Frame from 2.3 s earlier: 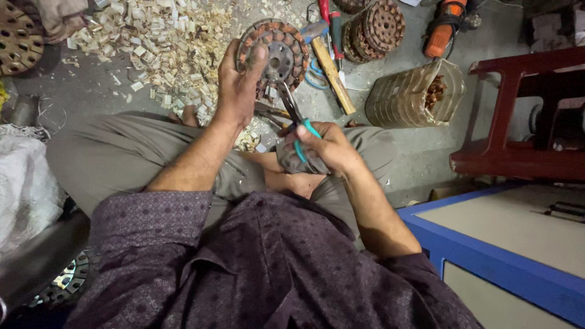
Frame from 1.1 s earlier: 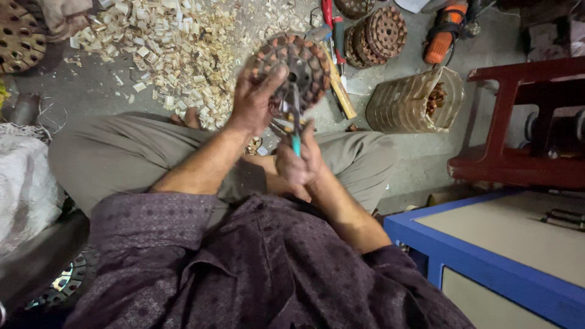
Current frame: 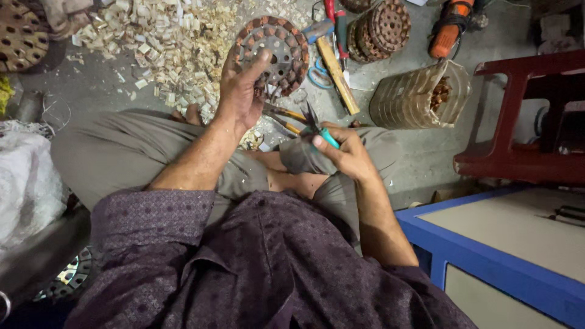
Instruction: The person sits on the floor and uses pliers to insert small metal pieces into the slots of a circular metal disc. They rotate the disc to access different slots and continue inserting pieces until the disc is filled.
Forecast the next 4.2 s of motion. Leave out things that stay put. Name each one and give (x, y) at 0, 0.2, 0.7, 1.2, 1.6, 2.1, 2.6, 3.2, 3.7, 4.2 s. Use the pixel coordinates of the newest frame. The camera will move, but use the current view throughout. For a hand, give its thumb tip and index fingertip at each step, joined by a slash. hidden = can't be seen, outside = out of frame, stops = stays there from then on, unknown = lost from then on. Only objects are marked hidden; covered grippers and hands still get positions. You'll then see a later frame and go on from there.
round metal stator disc with copper coils: (271, 57) (271, 56) (272, 61) (267, 58) (276, 67) (285, 78) (278, 66) (283, 69) (283, 58) (274, 63)
teal-handled needle-nose pliers: (318, 129) (318, 121) (320, 108) (317, 125) (315, 122) (307, 127) (304, 147) (300, 133) (287, 128) (311, 127)
left hand: (266, 56)/(257, 33) (266, 55)/(257, 29) (272, 61)/(257, 37) (262, 54)/(248, 36) (275, 64)/(262, 42) (284, 76)/(280, 50) (275, 60)/(278, 39) (277, 67)/(279, 45) (270, 63)/(274, 39) (270, 62)/(264, 44)
right hand: (313, 140)/(310, 140) (314, 134)/(317, 137) (325, 123)/(324, 110) (313, 139)/(310, 134) (309, 132)/(314, 134) (312, 130)/(309, 150) (313, 156)/(297, 160) (300, 140)/(296, 157) (285, 139)/(279, 150) (306, 137)/(302, 144)

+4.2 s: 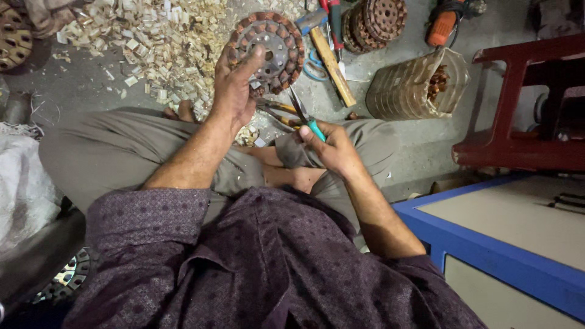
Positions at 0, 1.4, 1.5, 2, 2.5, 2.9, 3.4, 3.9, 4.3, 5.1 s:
round metal stator disc with copper coils: (265, 54) (275, 62) (271, 61) (263, 53) (267, 52) (277, 59) (277, 55) (275, 56) (272, 54) (263, 52)
teal-handled needle-nose pliers: (306, 120) (295, 129) (292, 127) (287, 134) (308, 117) (301, 130) (304, 125) (295, 130) (293, 126) (309, 118)
left hand: (260, 53)/(253, 34) (267, 58)/(268, 38) (265, 55)/(252, 39) (262, 53)/(257, 29) (267, 56)/(254, 37) (276, 67)/(277, 42) (275, 62)/(263, 36) (274, 62)/(274, 36) (272, 58)/(254, 36) (260, 56)/(245, 38)
right hand: (301, 130)/(297, 137) (290, 138)/(293, 153) (287, 138)/(293, 148) (287, 145)/(281, 151) (303, 127)/(299, 133) (313, 125)/(309, 151) (314, 144)/(295, 149) (312, 132)/(293, 148) (288, 136)/(292, 149) (304, 130)/(304, 128)

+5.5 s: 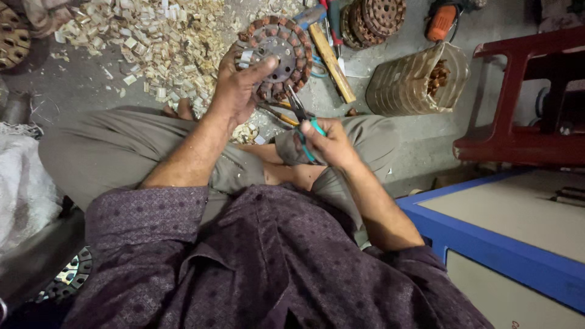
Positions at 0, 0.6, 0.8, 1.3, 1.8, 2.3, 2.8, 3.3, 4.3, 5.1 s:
round metal stator disc with copper coils: (273, 58) (268, 55) (268, 56) (269, 59) (260, 53) (266, 56) (278, 63) (273, 58) (276, 60) (259, 51)
teal-handled needle-nose pliers: (303, 119) (294, 139) (292, 129) (289, 127) (290, 131) (306, 122) (299, 133) (293, 137) (291, 127) (302, 125)
left hand: (272, 65)/(256, 42) (263, 60)/(258, 41) (265, 60)/(260, 44) (270, 61)/(261, 36) (261, 55)/(253, 40) (263, 60)/(246, 43) (274, 67)/(275, 47) (269, 62)/(259, 50) (273, 63)/(267, 50) (260, 58)/(239, 40)
right hand: (304, 126)/(305, 145) (307, 148)/(286, 154) (308, 134)/(287, 147) (284, 136)/(293, 146) (287, 144)/(283, 145) (301, 132)/(298, 136) (313, 128)/(311, 156) (305, 144)/(288, 153) (290, 137)/(291, 155) (299, 138)/(293, 140)

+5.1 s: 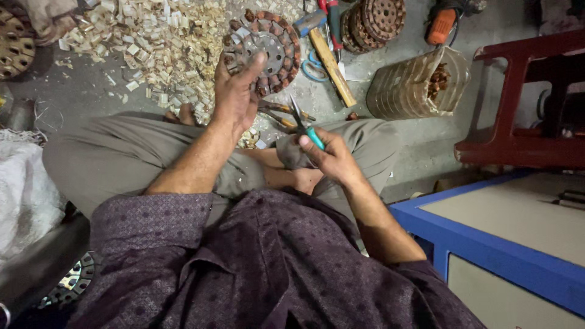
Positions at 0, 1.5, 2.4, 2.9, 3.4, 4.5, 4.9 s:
round metal stator disc with copper coils: (262, 53) (276, 63) (276, 61) (264, 54) (272, 63) (277, 61) (274, 59)
teal-handled needle-nose pliers: (304, 127) (299, 143) (294, 130) (304, 127) (307, 123) (299, 127) (292, 131)
left hand: (263, 60)/(242, 42) (271, 67)/(264, 50) (271, 66)/(262, 47) (265, 60)/(240, 51) (274, 68)/(260, 47) (273, 69)/(258, 52) (269, 68)/(261, 54)
right hand: (301, 140)/(295, 142) (309, 153)/(292, 160) (289, 138)/(291, 151) (300, 140)/(295, 143) (300, 128)/(303, 142) (310, 142)/(292, 151) (306, 138)/(289, 151)

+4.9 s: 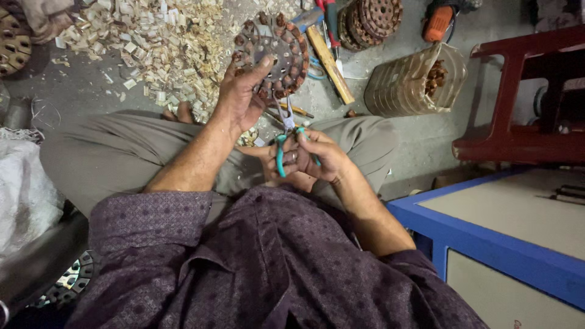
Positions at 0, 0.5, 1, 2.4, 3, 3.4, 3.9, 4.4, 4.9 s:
round metal stator disc with copper coils: (271, 57) (268, 61) (258, 53) (271, 57) (271, 59) (255, 53) (256, 55) (255, 52) (252, 53)
teal-handled needle-nose pliers: (290, 129) (291, 127) (284, 137) (291, 131) (291, 129) (301, 130) (328, 110) (336, 110) (307, 122)
left hand: (266, 66)/(257, 52) (268, 66)/(259, 47) (258, 56)/(251, 45) (266, 62)/(264, 49) (266, 62)/(264, 51) (254, 56)/(247, 44) (254, 58)/(251, 43) (254, 57)/(248, 46) (255, 59)/(240, 42)
right hand: (304, 136)/(287, 150) (284, 136)/(290, 150) (281, 148)/(277, 151) (306, 137)/(286, 150) (284, 136)/(288, 149) (311, 140)/(289, 147) (347, 119)/(333, 138) (354, 116)/(342, 140) (298, 130)/(297, 136)

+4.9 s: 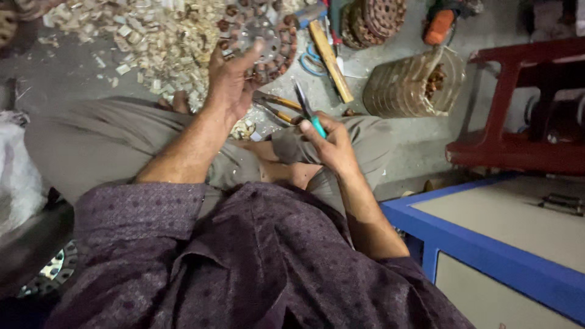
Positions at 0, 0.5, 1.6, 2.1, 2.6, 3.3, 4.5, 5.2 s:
round metal stator disc with copper coils: (257, 40) (271, 44) (279, 48) (282, 49) (272, 43) (276, 50) (282, 50) (289, 46)
teal-handled needle-nose pliers: (310, 115) (312, 109) (298, 130) (297, 119) (279, 119) (310, 114) (299, 125) (297, 119)
left hand: (260, 46)/(246, 27) (271, 54)/(259, 23) (275, 57)/(264, 38) (281, 58)/(267, 39) (268, 48)/(267, 36) (276, 56)/(265, 30) (280, 58)/(274, 40) (281, 55)/(275, 25)
right hand: (301, 122)/(299, 129) (304, 118)/(307, 124) (310, 137)/(290, 146) (300, 124)/(293, 145) (277, 128)/(274, 143) (306, 124)/(307, 134) (317, 132)/(295, 148) (297, 129)/(292, 144)

